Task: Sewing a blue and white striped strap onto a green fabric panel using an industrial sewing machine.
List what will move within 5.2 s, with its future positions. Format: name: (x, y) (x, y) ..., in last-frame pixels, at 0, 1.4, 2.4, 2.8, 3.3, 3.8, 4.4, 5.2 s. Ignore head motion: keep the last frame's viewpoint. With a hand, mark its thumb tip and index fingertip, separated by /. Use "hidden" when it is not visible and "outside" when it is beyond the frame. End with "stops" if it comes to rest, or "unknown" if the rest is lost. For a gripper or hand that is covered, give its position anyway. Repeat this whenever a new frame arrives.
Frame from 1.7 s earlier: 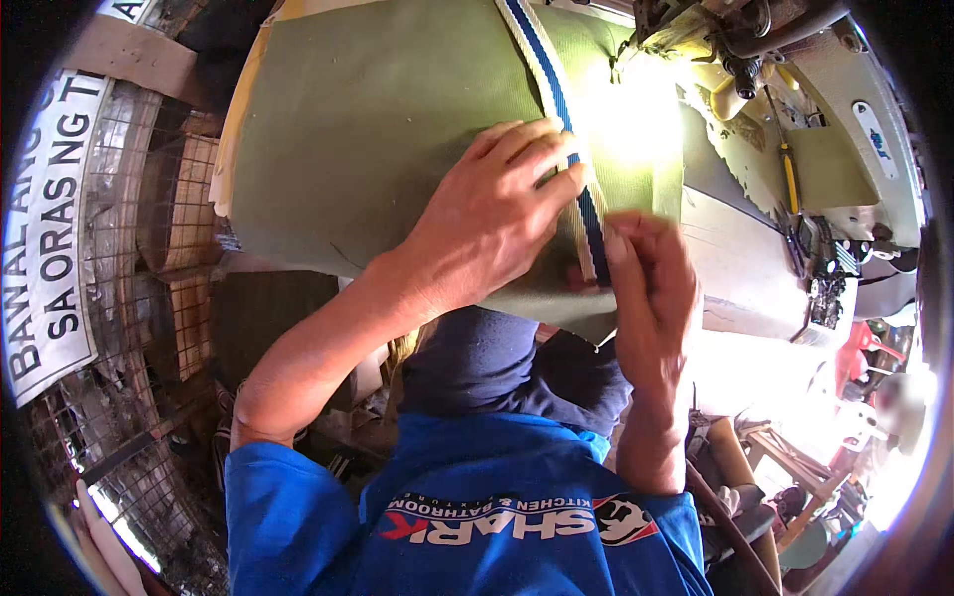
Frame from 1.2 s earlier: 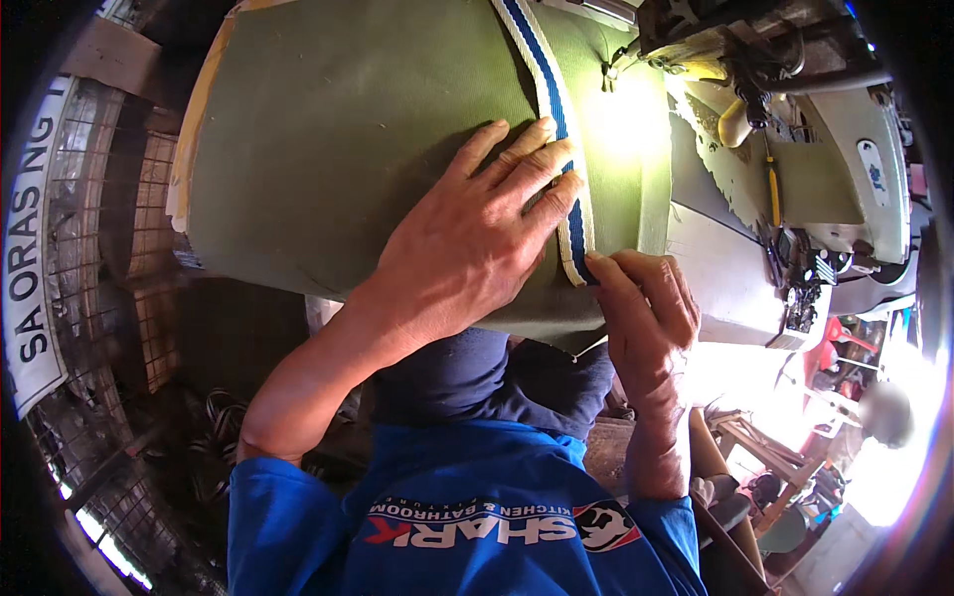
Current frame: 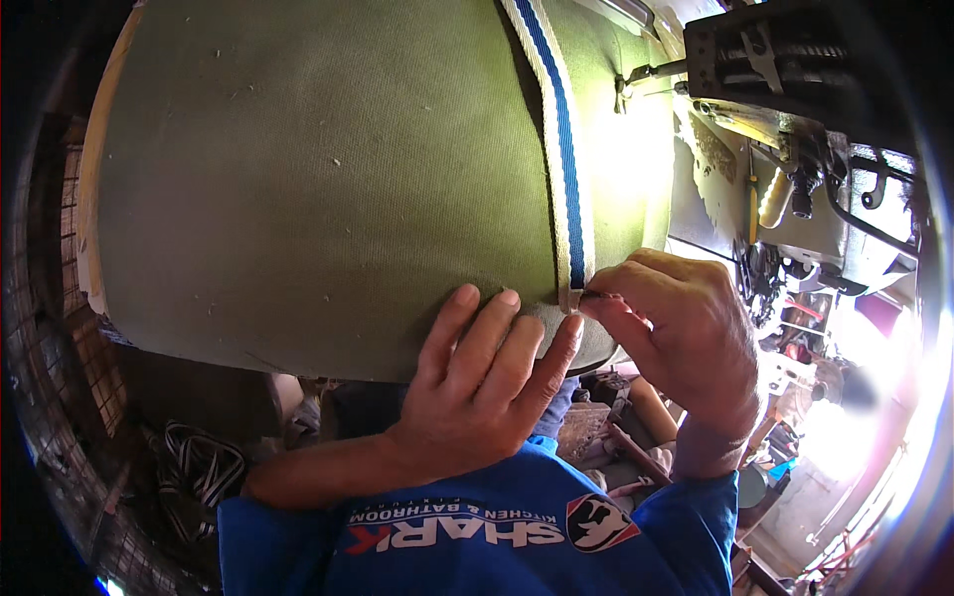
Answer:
blue and white striped strap: (553, 74) (542, 59) (569, 3) (712, 445) (721, 488) (630, 376) (623, 348) (623, 378)
left hand: (543, 363)/(573, 326) (535, 359)/(556, 301) (546, 288)/(562, 263) (645, 541)/(661, 541) (745, 568)/(770, 553) (525, 135)/(549, 118) (523, 160)/(554, 131) (567, 169)/(580, 150)
right hand: (596, 306)/(612, 297) (594, 306)/(615, 286) (588, 300)/(594, 274) (630, 522)/(663, 504) (745, 535)/(759, 512) (615, 164)/(611, 175) (601, 152)/(608, 174) (637, 194)/(652, 163)

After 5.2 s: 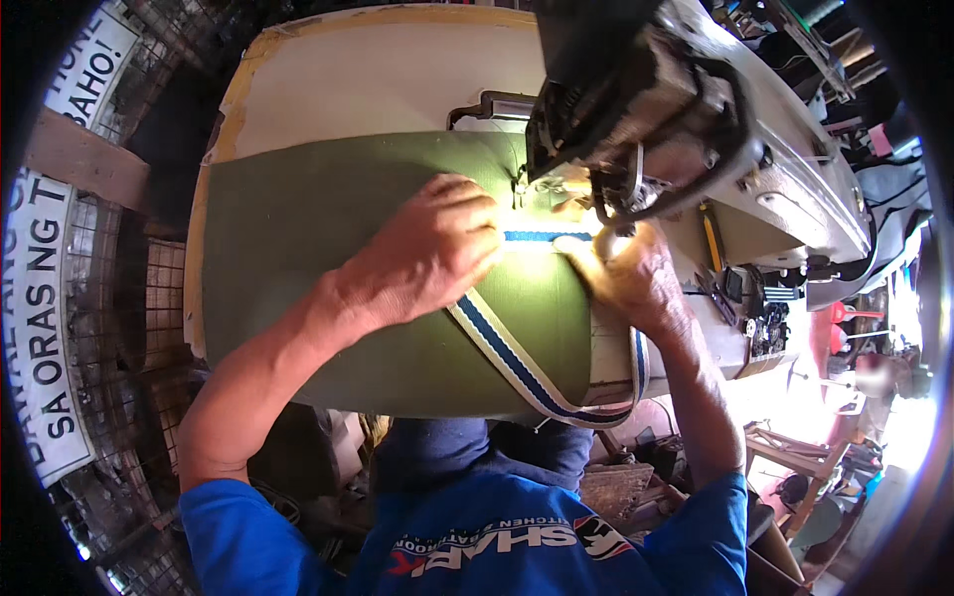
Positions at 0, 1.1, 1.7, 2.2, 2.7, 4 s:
green fabric panel: (380, 246) (372, 254) (384, 274) (385, 273) (391, 275) (405, 276)
right hand: (571, 261)/(580, 232) (533, 248)/(541, 220) (523, 227)/(524, 215) (531, 236)/(521, 216) (552, 251)/(554, 233) (561, 244)/(562, 220)

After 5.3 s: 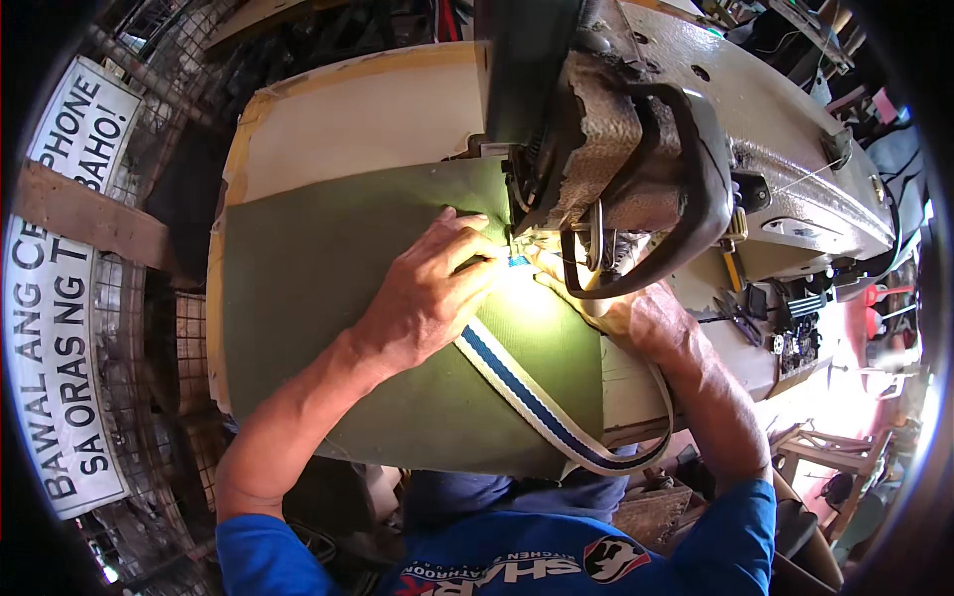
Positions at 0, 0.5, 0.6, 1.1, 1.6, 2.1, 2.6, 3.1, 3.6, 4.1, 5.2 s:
blue and white striped strap: (593, 459) (608, 463) stops
left hand: (488, 293)/(496, 273) (486, 291)/(496, 268) (485, 291)/(498, 266) (484, 287)/(504, 261) (487, 288)/(502, 264) (483, 286)/(500, 264) (486, 278)/(503, 253) (488, 279)/(498, 256) (487, 278)/(500, 254) (490, 281)/(504, 256) (461, 274)/(496, 267)
right hand: (573, 304)/(576, 294) (560, 285)/(581, 278) (559, 287)/(579, 275) (566, 285)/(583, 282) (566, 284)/(583, 288) (588, 288)/(600, 279) (790, 309)/(815, 285) (775, 319)/(791, 293) (774, 317)/(787, 293) (775, 318)/(789, 294) (563, 293)/(557, 285)

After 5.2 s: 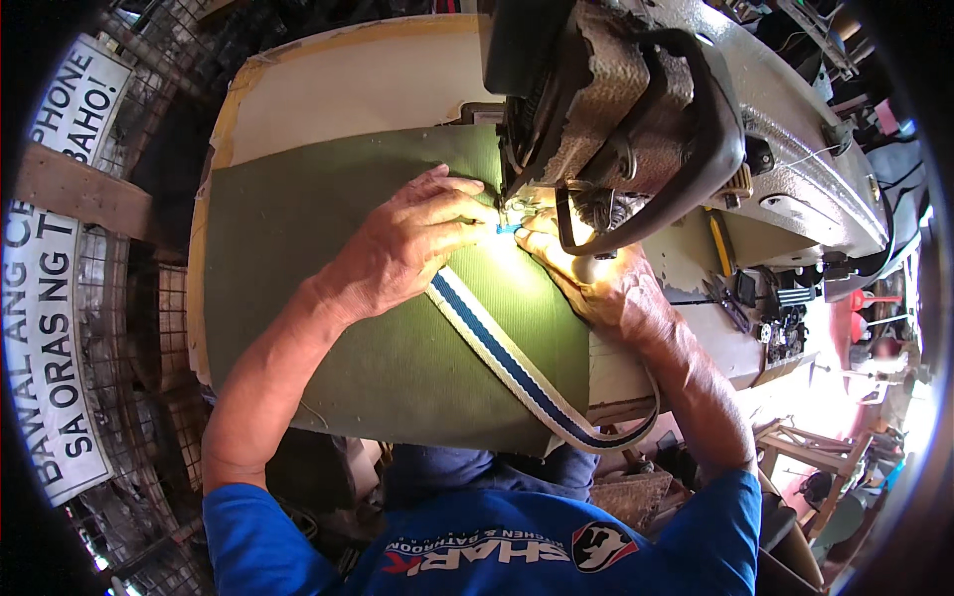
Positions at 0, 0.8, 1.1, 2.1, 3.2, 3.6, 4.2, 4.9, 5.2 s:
blue and white striped strap: (593, 441) (594, 442) (597, 443) (596, 438) (597, 434) (633, 406) (495, 173) (490, 182) (494, 175)
green fabric panel: (395, 291) (391, 294) (392, 297) (391, 279) (390, 294) (423, 325) (547, 314) (520, 325) (526, 325)
left hand: (448, 241)/(484, 235) (460, 255)/(488, 235) (465, 266)/(484, 243) (465, 245)/(492, 221) (461, 221)/(489, 205) (469, 232)/(487, 206) (469, 269)/(484, 226) (453, 248)/(447, 165) (461, 242)/(483, 224)
right hand: (551, 266)/(545, 258) (546, 264)/(538, 247) (556, 269)/(550, 253) (896, 179)/(893, 153) (852, 322)/(854, 309) (597, 440)/(589, 400) (683, 242)/(718, 187) (534, 274)/(515, 237) (532, 273)/(516, 239)

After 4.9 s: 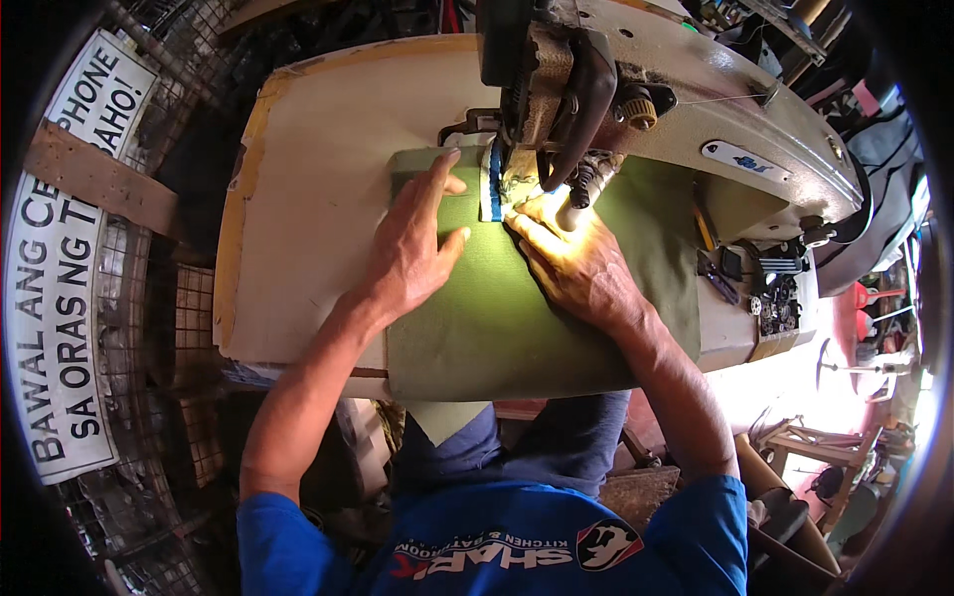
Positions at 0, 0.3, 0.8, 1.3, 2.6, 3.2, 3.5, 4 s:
blue and white striped strap: (492, 171) (495, 165) (494, 166) (493, 165) (492, 148) stops
green fabric panel: (522, 295) (527, 295) (525, 293) (522, 294) (533, 283) (534, 279) (533, 278) (544, 289)
left hand: (462, 229)/(457, 156) (468, 223)/(487, 208) (474, 232)/(498, 211) (484, 265)/(498, 213) (484, 247)/(499, 196) (488, 241)/(496, 191) stops
right hand: (532, 250)/(515, 217) (531, 249)/(515, 218) (531, 248)/(516, 222) (528, 263)/(527, 223) (852, 144)/(844, 121) (852, 159)/(843, 132) (857, 190)/(854, 156) (777, 366)/(774, 353)

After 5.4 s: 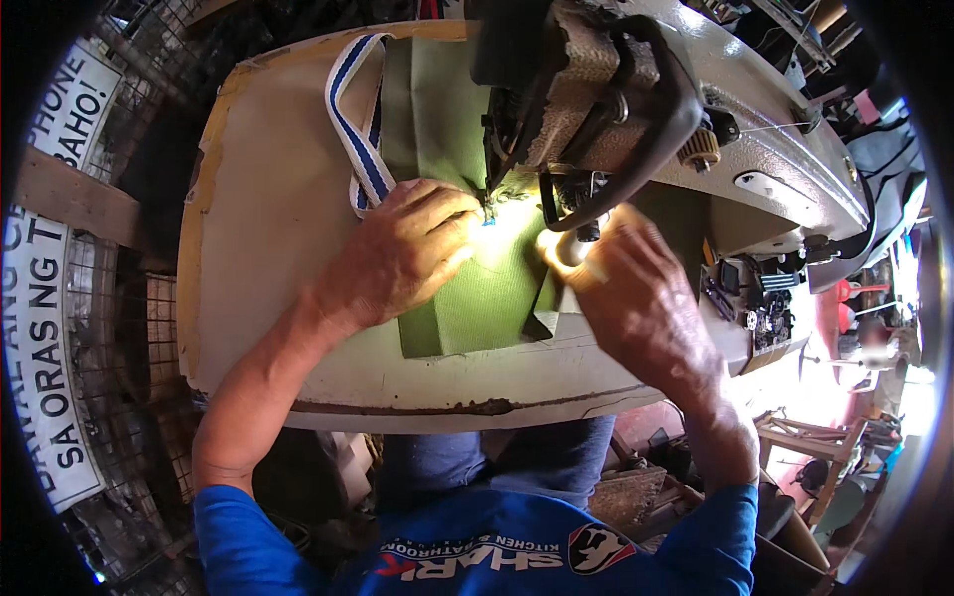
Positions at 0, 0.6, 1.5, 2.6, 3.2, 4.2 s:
blue and white striped strap: (346, 72) (349, 62) (360, 53) (361, 44) stops
green fabric panel: (499, 246) (497, 240) (495, 246) (532, 229) stops
left hand: (468, 255)/(479, 226) (466, 267)/(475, 223) (457, 280)/(477, 237) (454, 262)/(480, 215) (455, 255)/(476, 201) (455, 250)/(485, 201)
right hand: (588, 289)/(580, 264) (535, 282)/(508, 243) (529, 296)/(510, 233) (868, 134)/(864, 119) (841, 141)/(835, 133) (860, 246)/(844, 231)

